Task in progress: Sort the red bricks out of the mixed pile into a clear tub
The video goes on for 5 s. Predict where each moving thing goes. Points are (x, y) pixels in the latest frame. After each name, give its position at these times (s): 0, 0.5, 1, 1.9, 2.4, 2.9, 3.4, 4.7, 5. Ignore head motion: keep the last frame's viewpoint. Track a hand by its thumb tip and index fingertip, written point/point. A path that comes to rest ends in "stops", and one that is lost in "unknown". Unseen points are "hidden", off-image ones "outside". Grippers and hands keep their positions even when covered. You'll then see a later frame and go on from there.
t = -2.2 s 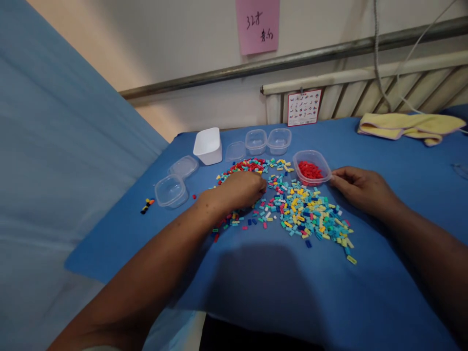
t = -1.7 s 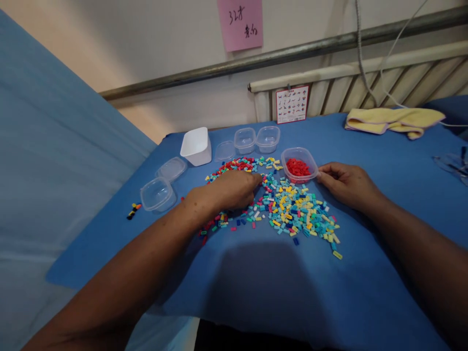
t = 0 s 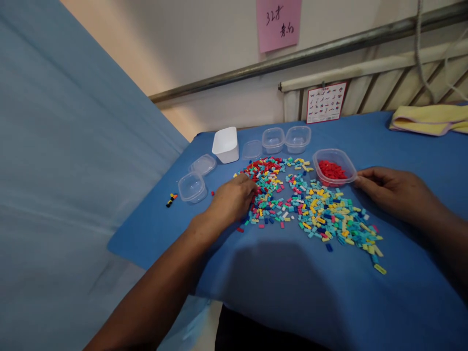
pile of mixed coloured bricks: (263, 190) (263, 190) (268, 189) (267, 188) (268, 187) (256, 188) (249, 183) (259, 170) (259, 170)
left hand: (254, 192)/(257, 195) (284, 183)/(273, 164) (274, 189)/(267, 175) (280, 196)/(276, 173) (275, 182)/(273, 169) (336, 219)/(312, 186) (306, 199)/(304, 195) (266, 194)/(270, 192) (262, 194)/(263, 196)

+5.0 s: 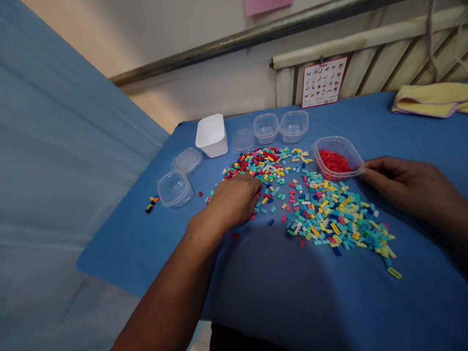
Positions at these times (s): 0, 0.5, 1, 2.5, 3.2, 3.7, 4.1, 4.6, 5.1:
left hand: (257, 193)/(258, 194) (264, 196)/(264, 194) (267, 199)/(268, 201) (263, 197)/(266, 199) (308, 154)/(313, 154) (304, 141)/(310, 141) (265, 171)/(269, 173) (265, 176)/(269, 178) (270, 179)/(269, 181)
right hand: (357, 172)/(358, 175) (356, 172)/(356, 173) (355, 171)/(354, 173) (356, 171)/(353, 172) stops

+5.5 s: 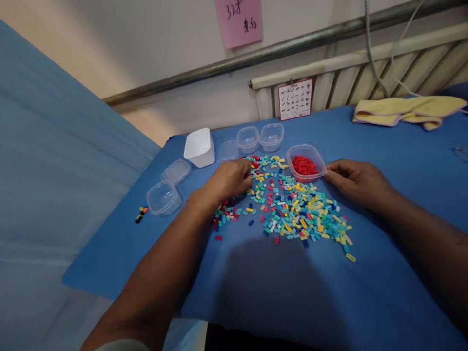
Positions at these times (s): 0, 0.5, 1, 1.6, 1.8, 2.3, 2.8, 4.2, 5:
left hand: (246, 177)/(247, 179) (246, 178)/(251, 180) (253, 175)/(259, 177) (260, 174)/(261, 177) (258, 175)/(260, 179) (255, 177)/(259, 178) (268, 182)/(272, 188) (253, 165)/(256, 164) (248, 167)/(255, 164)

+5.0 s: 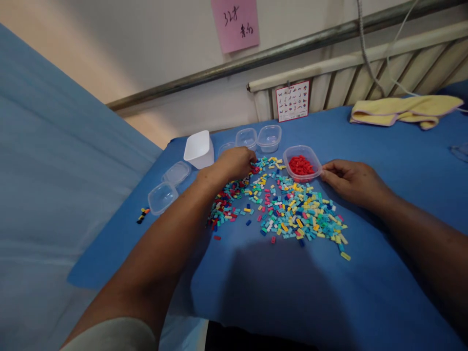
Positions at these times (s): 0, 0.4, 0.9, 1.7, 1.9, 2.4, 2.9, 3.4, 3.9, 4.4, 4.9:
left hand: (246, 168)/(253, 165) (246, 173)/(251, 174) (259, 170)/(265, 171) (245, 173)/(255, 169) (246, 174)/(248, 172) (248, 170)/(254, 168) (255, 172)/(253, 175) (254, 176)/(257, 176) (257, 175)/(258, 175) (258, 175)/(264, 176) (255, 175)/(260, 176)

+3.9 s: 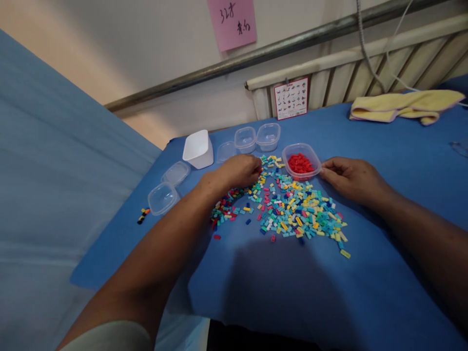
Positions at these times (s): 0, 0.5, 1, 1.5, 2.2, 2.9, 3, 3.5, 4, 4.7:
left hand: (255, 174)/(257, 174) (257, 174)/(263, 175) (254, 174)/(259, 175) (278, 152)/(284, 149) (264, 167)/(268, 167) (230, 212)/(235, 216) (229, 216)/(234, 221) (232, 218)/(233, 223) (237, 193)/(241, 194) (240, 189)/(242, 191)

